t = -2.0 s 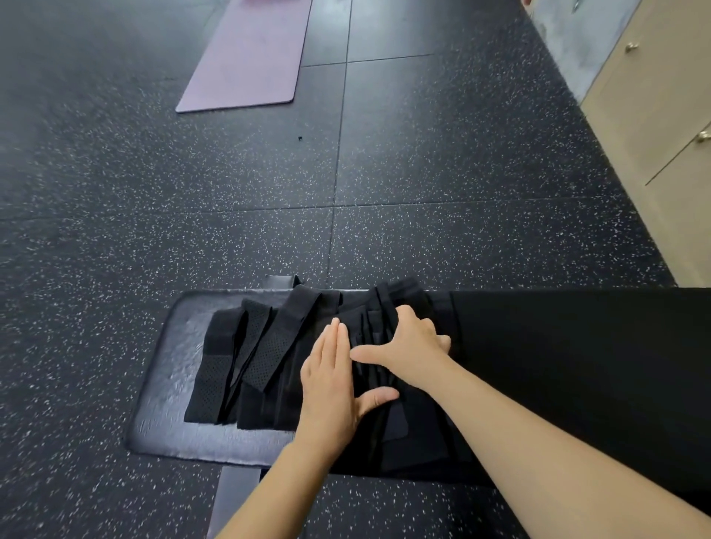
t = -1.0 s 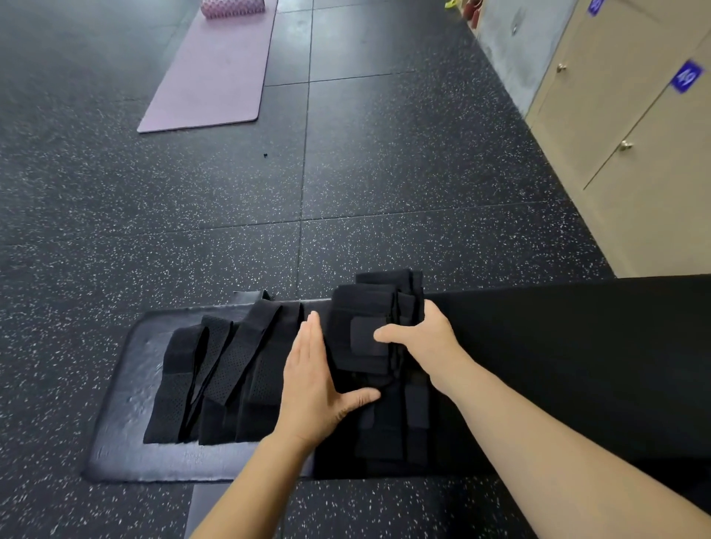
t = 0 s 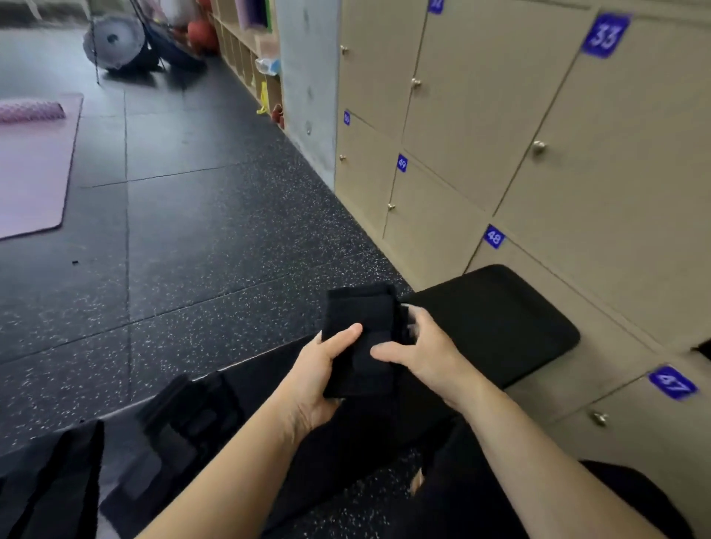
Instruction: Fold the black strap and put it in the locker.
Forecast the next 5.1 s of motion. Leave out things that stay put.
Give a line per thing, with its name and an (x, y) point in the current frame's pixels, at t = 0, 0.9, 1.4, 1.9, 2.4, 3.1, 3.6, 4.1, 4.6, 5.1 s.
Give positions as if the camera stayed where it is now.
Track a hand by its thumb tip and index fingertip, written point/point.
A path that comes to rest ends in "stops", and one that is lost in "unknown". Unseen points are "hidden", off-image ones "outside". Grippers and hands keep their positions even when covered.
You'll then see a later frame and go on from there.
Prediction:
folded black strap: (362, 342) (657, 412) outside outside outside outside outside outside outside hidden
left hand: (362, 330)/(374, 332) (611, 367)/(668, 415) outside outside outside outside outside outside outside outside
right hand: (367, 351)/(385, 312) (672, 393)/(683, 396) outside outside outside outside outside outside outside outside

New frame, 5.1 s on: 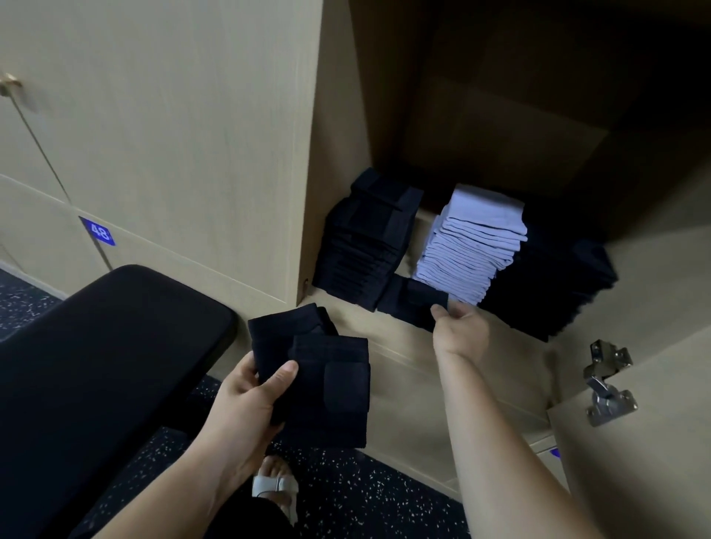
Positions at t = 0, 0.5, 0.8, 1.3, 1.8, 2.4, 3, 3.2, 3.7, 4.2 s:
folded black strap: (329, 389) (324, 395) (325, 427) (384, 393) (440, 295) (420, 296) (423, 308) stops
folded black strap: hidden hidden hidden (285, 390) (309, 373) (322, 360) (301, 375) (279, 403) (291, 440) (377, 405)
left hand: (294, 364)/(300, 344) (282, 378)/(281, 356) (287, 397)/(289, 373) (293, 384)/(290, 362) (305, 376)/(306, 357) (320, 364)/(319, 341) (300, 366)/(272, 337) (284, 384)/(253, 352) (265, 393)/(242, 364) (295, 359)/(263, 331)
right hand: (437, 305)/(444, 304) (371, 390)/(366, 399) (335, 410)/(357, 329) (410, 372)/(437, 390) (455, 297)/(482, 317) (439, 299)/(448, 311) (358, 362)/(364, 349) (296, 434)/(311, 410) (335, 437)/(361, 455) (408, 391)/(400, 387)

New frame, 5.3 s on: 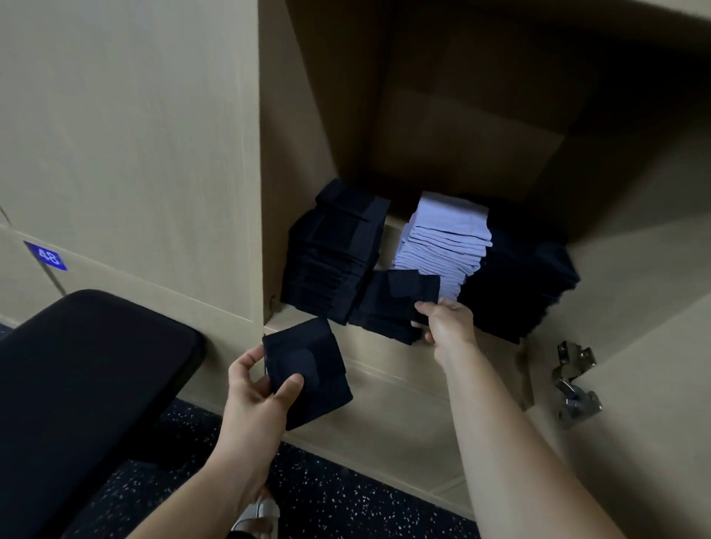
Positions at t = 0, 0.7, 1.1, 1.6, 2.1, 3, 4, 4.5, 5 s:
folded black strap: (403, 297) (392, 309) (405, 334) hidden hidden hidden hidden hidden hidden
folded black strap: (308, 372) (309, 369) (323, 384) (408, 340) (405, 290) (388, 300) hidden hidden hidden
left hand: (298, 375)/(270, 342) (299, 373)/(278, 345) (317, 398)/(276, 357) (326, 378)/(323, 348) (341, 346)/(330, 313) (358, 349)/(337, 311) unknown
right hand: (417, 306)/(426, 302) (422, 316)/(431, 312) (349, 421)/(361, 436) (434, 355)/(436, 361) (424, 296)/(424, 296) (401, 298)/(428, 284) outside unknown

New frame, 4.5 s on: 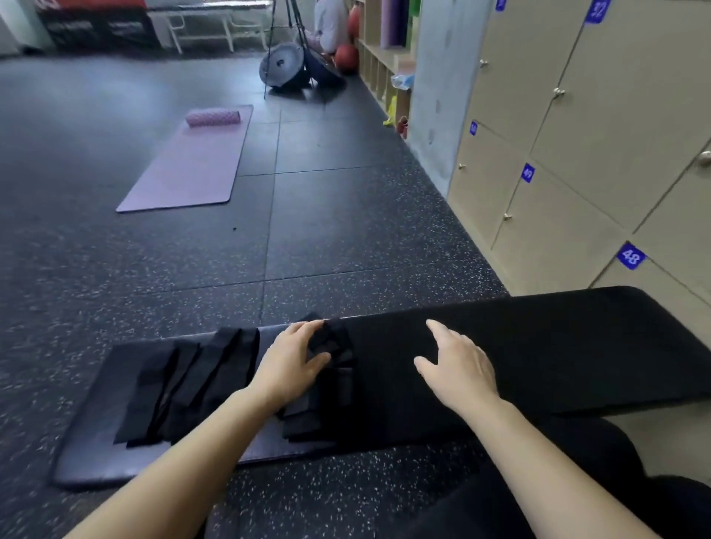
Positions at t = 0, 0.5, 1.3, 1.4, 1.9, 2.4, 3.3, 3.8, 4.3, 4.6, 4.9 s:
folded black strap: hidden (295, 364) (295, 373) (292, 377) (276, 383) (311, 402) (303, 340) (320, 346) (386, 363) (454, 347) (539, 334)
bundle of folded black straps: (328, 383) (328, 383) (328, 383) (328, 383) (325, 385) (331, 386) (318, 331) (326, 335) (396, 354) (470, 337) (571, 326)
left hand: (327, 356)/(320, 321) (296, 404)/(288, 370) (280, 379)/(277, 372) (279, 383)/(283, 382) (268, 386)/(275, 384) (316, 410)/(294, 401) (313, 341)/(310, 340) (333, 340)/(308, 342) (399, 368)/(395, 361) (471, 345)/(469, 336) (562, 333)/(557, 331)
right hand: (417, 350)/(431, 311) (345, 369)/(355, 334) (326, 397)/(361, 358) (328, 398)/(362, 359) (336, 399)/(361, 379) (341, 398)/(355, 394) (330, 339)/(344, 337) (343, 352)/(354, 344) (411, 374)/(410, 363) (476, 358)/(478, 345) (584, 336)/(610, 317)

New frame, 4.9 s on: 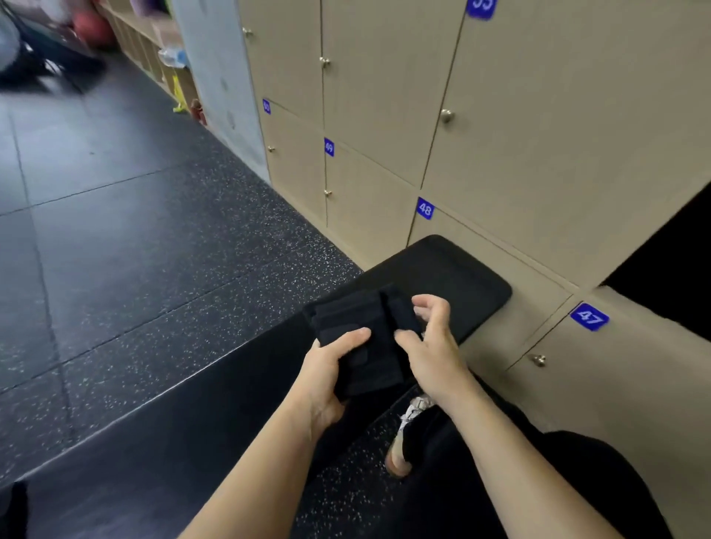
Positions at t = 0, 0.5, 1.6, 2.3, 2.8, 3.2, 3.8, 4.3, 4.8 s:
folded black strap: (358, 341) (494, 342) outside outside outside outside stops
folded black strap: hidden hidden hidden (694, 324) (694, 326) outside outside outside outside
bundle of folded black straps: (369, 342) (497, 358) (707, 360) (693, 343) (694, 345) outside (710, 383) outside outside
left hand: (374, 336)/(373, 328) (494, 321)/(518, 335) outside/(689, 333) (693, 314)/(665, 321) (697, 316)/(665, 324) outside/(685, 327) outside/(695, 347) outside/(704, 324) outside/(699, 329)
right hand: (394, 327)/(408, 299) (506, 296)/(509, 303) outside outside outside outside outside outside outside

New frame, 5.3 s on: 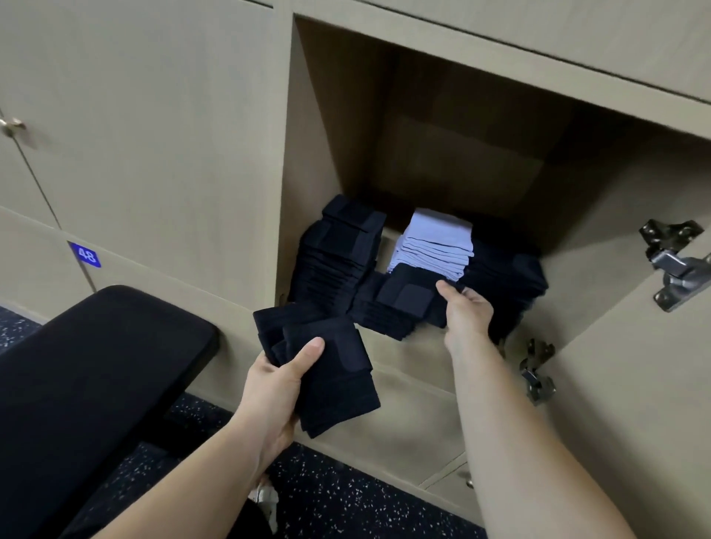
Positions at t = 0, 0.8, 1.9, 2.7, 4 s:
folded black strap: (417, 295) (393, 285) (391, 295) (395, 314) hidden
folded black strap: (331, 367) (332, 369) (332, 370) (302, 383) (399, 286)
bundle of folded black straps: (306, 356) (306, 351) (305, 351) (261, 378) (346, 345)
left hand: (325, 340)/(316, 334) (326, 344)/(319, 336) (327, 345)/(320, 336) (290, 361)/(283, 354) (333, 325)/(330, 316)
right hand: (437, 285)/(445, 299) (419, 275)/(417, 278) (402, 289)/(429, 289) (322, 394)/(334, 380) (406, 273)/(412, 275)

